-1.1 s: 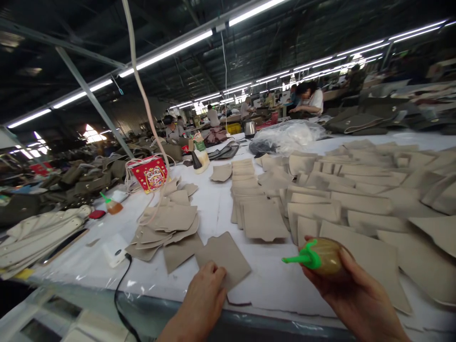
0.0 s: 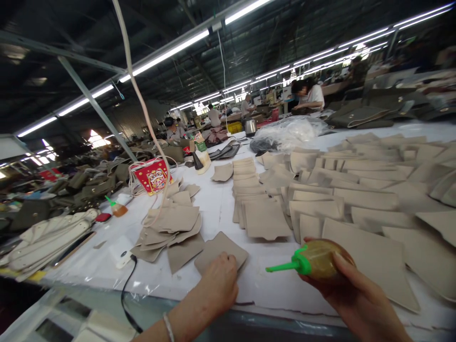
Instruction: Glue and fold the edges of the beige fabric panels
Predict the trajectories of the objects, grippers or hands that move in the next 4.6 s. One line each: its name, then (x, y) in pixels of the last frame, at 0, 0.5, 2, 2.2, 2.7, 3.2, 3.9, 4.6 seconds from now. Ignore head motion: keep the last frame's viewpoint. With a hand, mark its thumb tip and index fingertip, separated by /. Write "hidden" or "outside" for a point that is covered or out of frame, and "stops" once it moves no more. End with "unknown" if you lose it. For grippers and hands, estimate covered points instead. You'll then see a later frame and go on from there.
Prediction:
glue bottle with green nozzle: (319, 262) (294, 254) (280, 247) (280, 252) (279, 254) (278, 268) stops
left hand: (226, 281)/(232, 272) (236, 266)/(250, 252) (235, 260)/(245, 250) (235, 259)/(245, 249) (233, 260)/(243, 246) stops
right hand: (330, 252)/(314, 243) (287, 257)/(293, 232) (275, 251)/(278, 231) (274, 251)/(278, 232) (274, 258)/(278, 239) (275, 268)/(276, 246) (272, 265)/(274, 244) (271, 266)/(272, 245)

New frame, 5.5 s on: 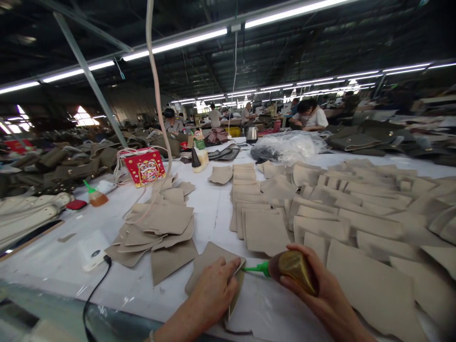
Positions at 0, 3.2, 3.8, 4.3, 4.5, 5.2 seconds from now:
glue bottle with green nozzle: (291, 270) (322, 266) (321, 273) (321, 271) (321, 273) (309, 266)
beige fabric panel: (215, 273) (220, 185) stops
beige fabric panel: (167, 219) (203, 278) (226, 279) (226, 276) (225, 277) (209, 270)
left hand: (232, 275)/(243, 261) (182, 249)/(187, 256) (211, 261)/(225, 244) (245, 278)/(235, 261) (245, 279)/(235, 257) (227, 275)/(231, 264)
right hand: (283, 270)/(287, 248) (339, 261)/(312, 248) (335, 262)/(311, 250) (334, 262)/(312, 251) (334, 263)/(312, 251) (316, 264)/(309, 243)

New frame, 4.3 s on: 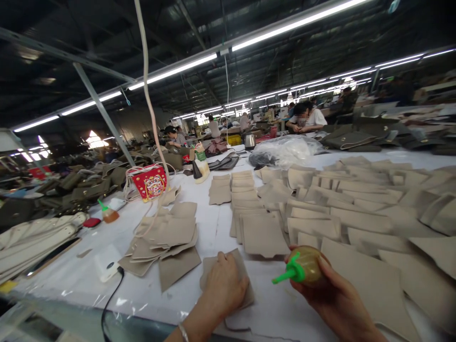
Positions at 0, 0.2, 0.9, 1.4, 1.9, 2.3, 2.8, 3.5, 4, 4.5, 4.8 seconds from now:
glue bottle with green nozzle: (306, 266) (306, 268) (293, 261) (270, 259) (266, 259) (269, 254) (270, 257) (269, 274) (268, 279) (273, 269) (274, 270)
beige fabric panel: (227, 279) (227, 280) (211, 275) stops
left hand: (243, 279)/(234, 264) (243, 280)/(235, 261) (227, 277)/(231, 267) stops
right hand: (316, 257)/(299, 248) (315, 257)/(298, 248) (295, 258)/(295, 241) (264, 264)/(269, 240) (259, 263)/(262, 241) (262, 257)/(267, 239) (264, 261)/(270, 243) (264, 278)/(267, 256) (263, 282)/(266, 258) (267, 278)/(270, 254) (269, 278)/(272, 254)

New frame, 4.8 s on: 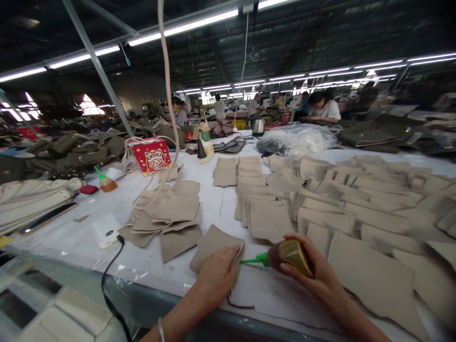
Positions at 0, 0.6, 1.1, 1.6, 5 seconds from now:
glue bottle with green nozzle: (288, 257) (285, 247) (286, 252) (297, 269) hidden
beige fabric panel: (217, 253) (216, 252) (216, 253) (216, 255) (224, 176)
beige fabric panel: (177, 206) (177, 206) (177, 206) (177, 206) (224, 250)
left hand: (233, 260)/(242, 249) (233, 259)/(242, 248) (232, 260)/(242, 248) (231, 261)/(239, 247) (213, 260)/(225, 256)
right hand: (282, 265)/(285, 242) (280, 251)/(285, 231) (281, 254)/(285, 236) (303, 258)/(287, 248) unknown

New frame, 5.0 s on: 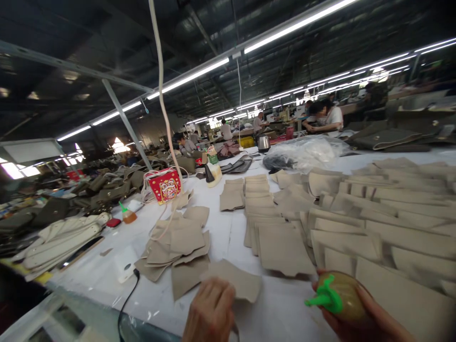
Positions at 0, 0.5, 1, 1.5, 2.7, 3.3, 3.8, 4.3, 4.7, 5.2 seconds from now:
glue bottle with green nozzle: hidden (327, 301) (329, 302) (319, 297) (303, 289) (303, 287) (302, 319) (303, 307) (303, 299) (301, 304)
beige fabric panel: (232, 284) (233, 296) (233, 296) (229, 295) (227, 291) (226, 293) stops
left hand: (218, 297)/(232, 292) (251, 323)/(247, 300) (251, 328)/(250, 304) (242, 297)/(257, 279) (247, 297)/(256, 285) (247, 296)/(255, 282) stops

